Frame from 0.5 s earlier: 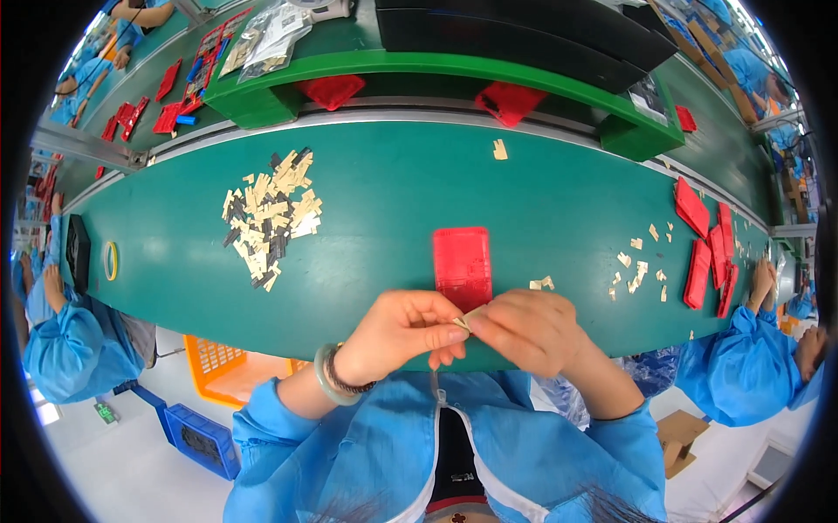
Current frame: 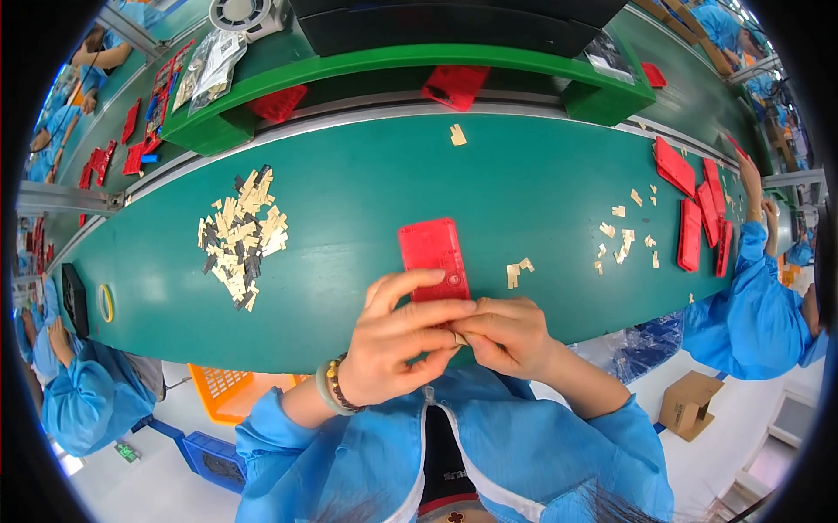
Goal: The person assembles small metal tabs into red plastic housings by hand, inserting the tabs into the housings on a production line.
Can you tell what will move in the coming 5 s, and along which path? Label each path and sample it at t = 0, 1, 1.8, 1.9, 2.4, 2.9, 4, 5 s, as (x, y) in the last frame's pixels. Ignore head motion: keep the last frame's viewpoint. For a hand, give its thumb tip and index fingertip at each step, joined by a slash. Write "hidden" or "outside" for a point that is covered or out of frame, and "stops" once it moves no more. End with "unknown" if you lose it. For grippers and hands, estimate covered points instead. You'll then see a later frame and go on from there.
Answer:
red plastic housing: (433, 261) (433, 261) (433, 261) (433, 261) (433, 261) (437, 278) (445, 281) hidden
small black tab with beige backing: (460, 339) (462, 340) (447, 336) (446, 324) (439, 272) (433, 232) hidden hidden
left hand: (442, 346)/(453, 336) (444, 345)/(451, 335) (428, 351)/(438, 341) (422, 332)/(429, 320) (379, 265)/(381, 236) (432, 302)/(423, 260) (439, 261)/(443, 219) (319, 156)/(324, 123)
right hand: (462, 341)/(454, 324) (481, 330)/(488, 313) (449, 356)/(463, 337) (459, 354)/(468, 338) (441, 232)/(449, 224) (443, 228)/(448, 231) (567, 233)/(572, 211) (696, 233)/(709, 220)

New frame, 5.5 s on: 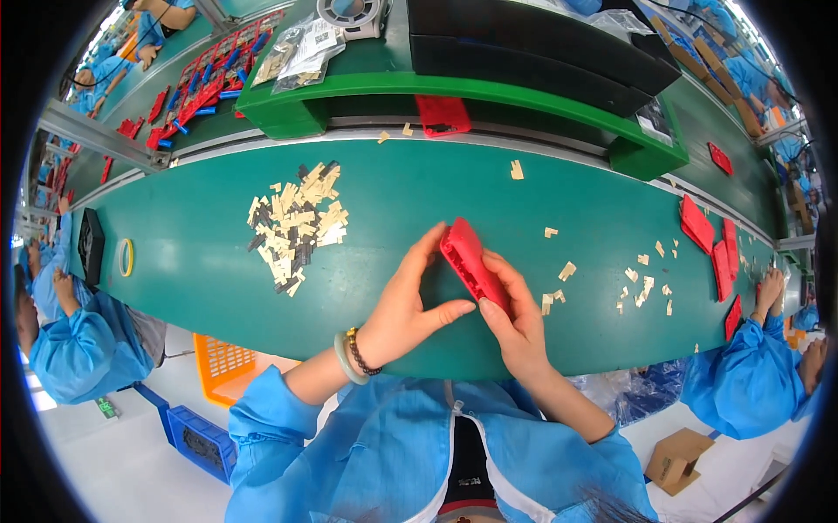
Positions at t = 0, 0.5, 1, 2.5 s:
red plastic housing: (469, 268) (438, 280) (446, 271) (417, 295)
red plastic housing: (481, 267) (529, 265) (513, 295) (483, 284)
left hand: (470, 309)/(441, 224) (428, 334)/(428, 301) (332, 240)/(322, 226) (395, 300)/(393, 239)
right hand: (479, 305)/(484, 260) (539, 282)/(558, 232) (520, 292)/(501, 277) (468, 271)/(466, 262)

